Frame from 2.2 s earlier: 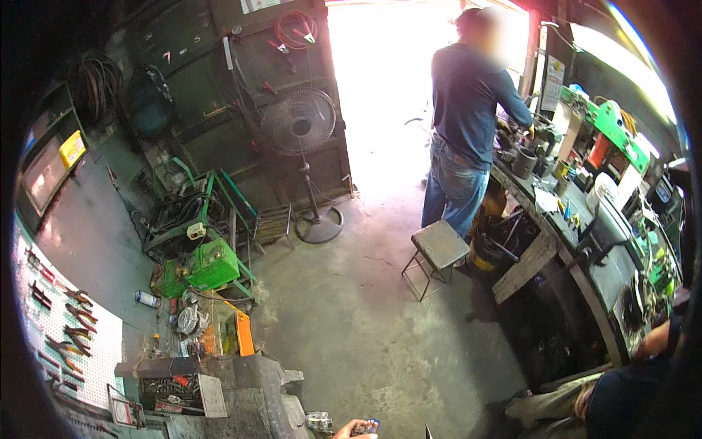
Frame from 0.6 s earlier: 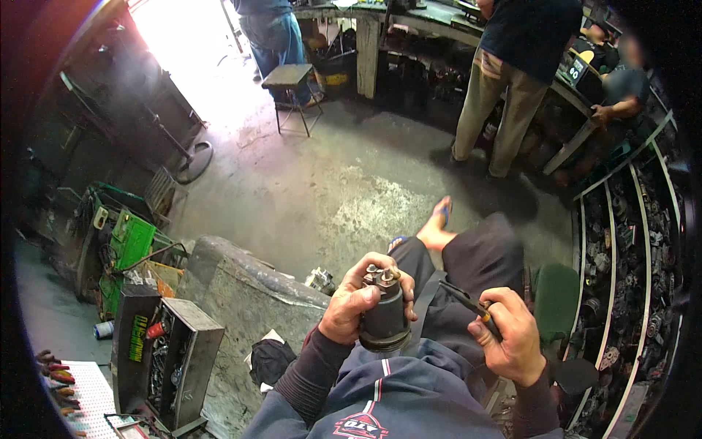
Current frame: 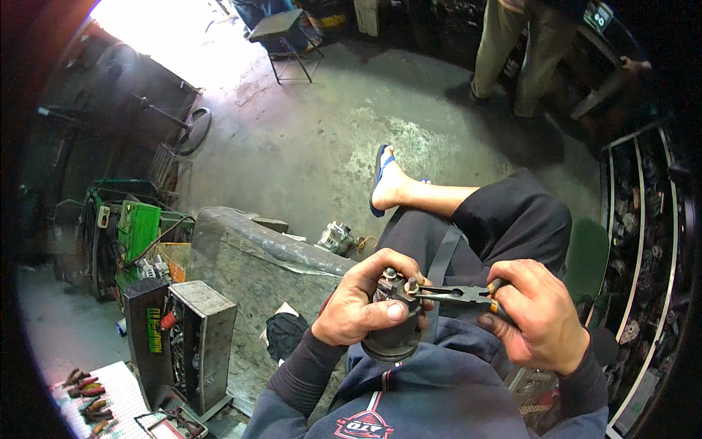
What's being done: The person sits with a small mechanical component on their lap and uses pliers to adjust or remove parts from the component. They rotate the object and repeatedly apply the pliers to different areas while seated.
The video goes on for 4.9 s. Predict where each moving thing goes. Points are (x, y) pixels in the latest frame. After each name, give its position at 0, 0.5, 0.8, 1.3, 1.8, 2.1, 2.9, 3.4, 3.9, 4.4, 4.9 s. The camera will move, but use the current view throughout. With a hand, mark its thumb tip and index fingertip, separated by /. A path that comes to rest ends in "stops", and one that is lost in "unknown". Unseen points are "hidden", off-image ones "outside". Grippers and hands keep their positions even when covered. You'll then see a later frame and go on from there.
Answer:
black cylindrical starter solenoid: (393, 314) (412, 314) (402, 322) (402, 320) (402, 320) (403, 319) (400, 316) (341, 326) (281, 348) (305, 343) (345, 325)
needle-nose pliers with black and yellow handles: (474, 295) (467, 303) (449, 311) (449, 309) (450, 311) (451, 312) (476, 319) hidden hidden hidden hidden
combination pliers with red handles: (327, 304) (327, 304) (327, 304) (327, 304) (327, 304) (327, 304) (327, 304) (306, 308) (293, 311) (336, 278) (410, 302)
left hand: (403, 312)/(414, 278) (432, 305)/(429, 287) (429, 312)/(416, 302) (428, 306)/(412, 300) (430, 310)/(414, 299) (430, 314)/(416, 301) (426, 307)/(412, 294) (342, 311)/(343, 289) (283, 344)/(269, 313) (326, 335)/(306, 308) (366, 326)/(354, 296)
right hand: (485, 326)/(500, 303) (475, 328)/(491, 314) (450, 331)/(461, 322) (448, 328)/(459, 321) (452, 334)/(462, 326) (453, 335)/(464, 328) (482, 338)/(492, 329) (446, 319)/(449, 291) (329, 321)/(326, 314) (361, 284)/(358, 264) (441, 319)/(440, 303)

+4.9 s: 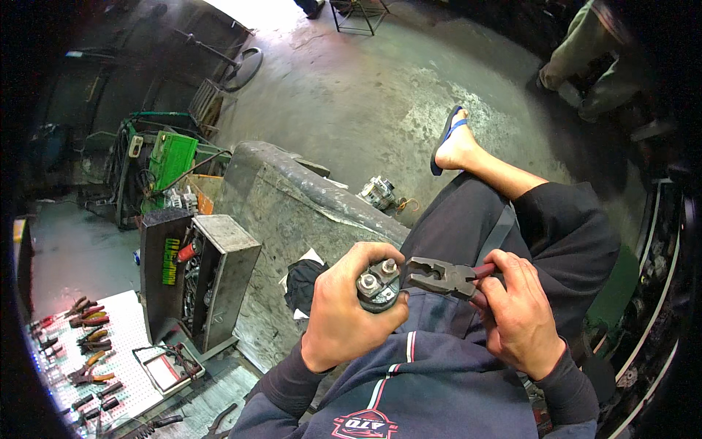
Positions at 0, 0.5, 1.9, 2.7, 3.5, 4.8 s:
black cylindrical starter solenoid: (378, 289) (400, 307) (422, 302) (419, 306) (407, 227) (427, 212)
combination pliers with red handles: (461, 280) (467, 295) (477, 310) (479, 317) (502, 322) (496, 326)
left hand: (400, 295)/(396, 258) (415, 314)/(421, 273) (427, 320)/(432, 273) (434, 351)/(451, 285) (424, 234)/(453, 227) (446, 195)/(495, 229)
right hand: (479, 305)/(483, 287) (476, 320)/(487, 298) (472, 341)/(489, 325) (478, 338)/(489, 323) (492, 372)/(467, 344) (478, 382)/(452, 347)

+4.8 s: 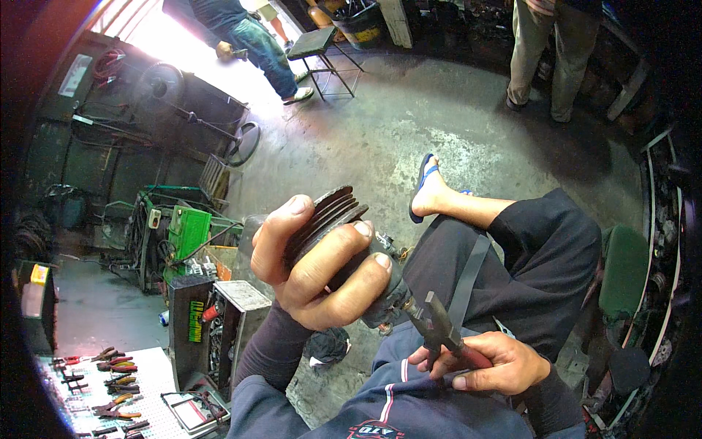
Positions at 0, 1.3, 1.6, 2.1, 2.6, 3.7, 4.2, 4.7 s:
black cylindrical starter solenoid: (349, 258) (358, 270) (352, 272) (359, 280) (367, 280) (370, 274) (373, 279) (377, 278)
combination pliers with red handles: (448, 336) (444, 334) (445, 347) (447, 351) (446, 354) (452, 348) stops
left hand: (373, 243)/(385, 259) (374, 260)/(397, 266) (376, 261)/(393, 270) (383, 278)/(395, 281) (390, 270)/(406, 277) (386, 264)/(407, 273) (391, 276)/(408, 280) (392, 272)/(415, 277)
right hand: (451, 389)/(425, 362) (441, 369)/(459, 361) (447, 393)/(435, 367) (462, 396)/(428, 376) (451, 400)/(441, 383) (456, 393)/(439, 370) (464, 396)/(440, 384) (443, 396)/(449, 379)

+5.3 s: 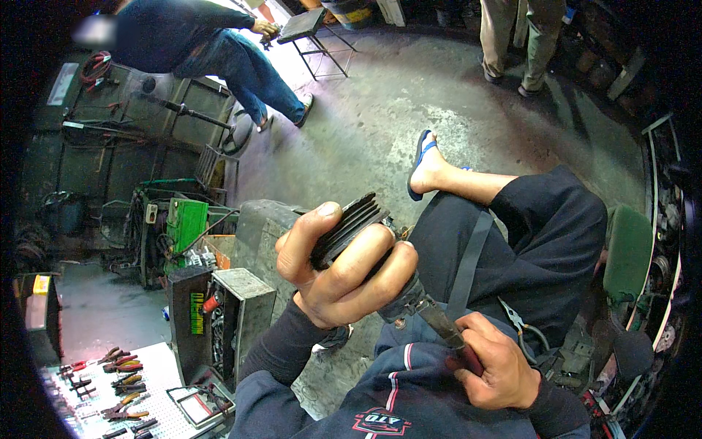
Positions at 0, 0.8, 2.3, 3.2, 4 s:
black cylindrical starter solenoid: (370, 260) (401, 263) (446, 317) (439, 327) (442, 330)
needle-nose pliers with black and yellow handles: (518, 323) (518, 323) (533, 308) (519, 283) (511, 294)
combination pliers with red handles: (452, 336) (479, 321) (491, 326) stops
left hand: (382, 251)/(409, 256) (430, 288)/(415, 228) (468, 322)/(468, 287) (464, 344)/(469, 315) (464, 343)/(465, 321)
right hand: (449, 373)/(466, 358) (486, 349)/(496, 337) (513, 354)/(527, 337) (518, 342)/(525, 326) (498, 351)/(512, 340)

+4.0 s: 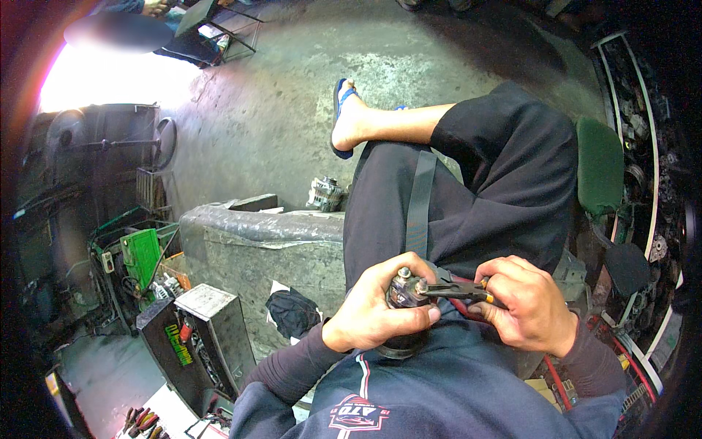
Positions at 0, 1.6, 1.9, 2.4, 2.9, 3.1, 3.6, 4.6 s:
black cylindrical starter solenoid: (404, 309) (404, 288) (407, 281) (413, 283) (409, 274) (409, 284) (413, 310) (411, 311)
left hand: (434, 319)/(429, 292) (432, 294)/(423, 269) (434, 287)/(423, 263) (436, 285)/(425, 259) (432, 278)/(420, 255) (438, 290)/(426, 264) (456, 307)/(442, 278) (454, 297)/(439, 278)
right hand: (479, 314)/(491, 299) (471, 325)/(482, 311) (473, 316)/(483, 302) (472, 320)/(485, 305) (467, 310)/(481, 299) (479, 310)/(493, 297) (486, 314)/(494, 296) (497, 310)/(505, 300)

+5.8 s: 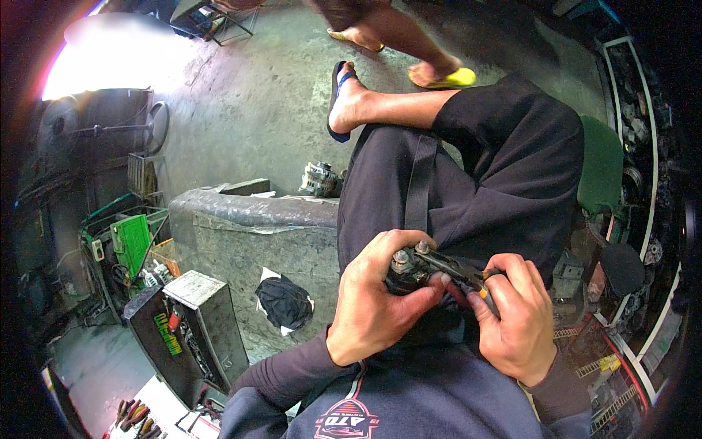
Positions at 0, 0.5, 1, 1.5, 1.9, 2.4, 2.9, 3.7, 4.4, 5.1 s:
black cylindrical starter solenoid: (409, 272) (402, 265) (397, 296) (389, 290) (380, 286) (392, 284) (395, 291) (396, 297) (400, 282) (400, 297)
needle-nose pliers with black and yellow handles: (466, 274) (457, 271) (516, 243) (504, 236) stops
combination pliers with red handles: (457, 292) (457, 292) (457, 292) (449, 278) (487, 238) (471, 277) (463, 284) (455, 302) (452, 287) (457, 302)
left hand: (439, 278)/(425, 243) (430, 267)/(416, 238) (429, 291)/(413, 241) (420, 285)/(396, 235) (414, 294)/(390, 244) (416, 297)/(401, 254) (402, 301)/(402, 260) (408, 330)/(412, 278) (409, 291)/(406, 250) (413, 334)/(416, 279)
right hand: (470, 300)/(486, 288) (468, 294)/(481, 281) (498, 289)/(515, 269) (453, 301)/(466, 285) (487, 282)/(499, 270) (493, 306)/(495, 280) (489, 314)/(495, 287) (487, 310)/(488, 296) (481, 317)/(480, 296) (478, 318)/(473, 301)

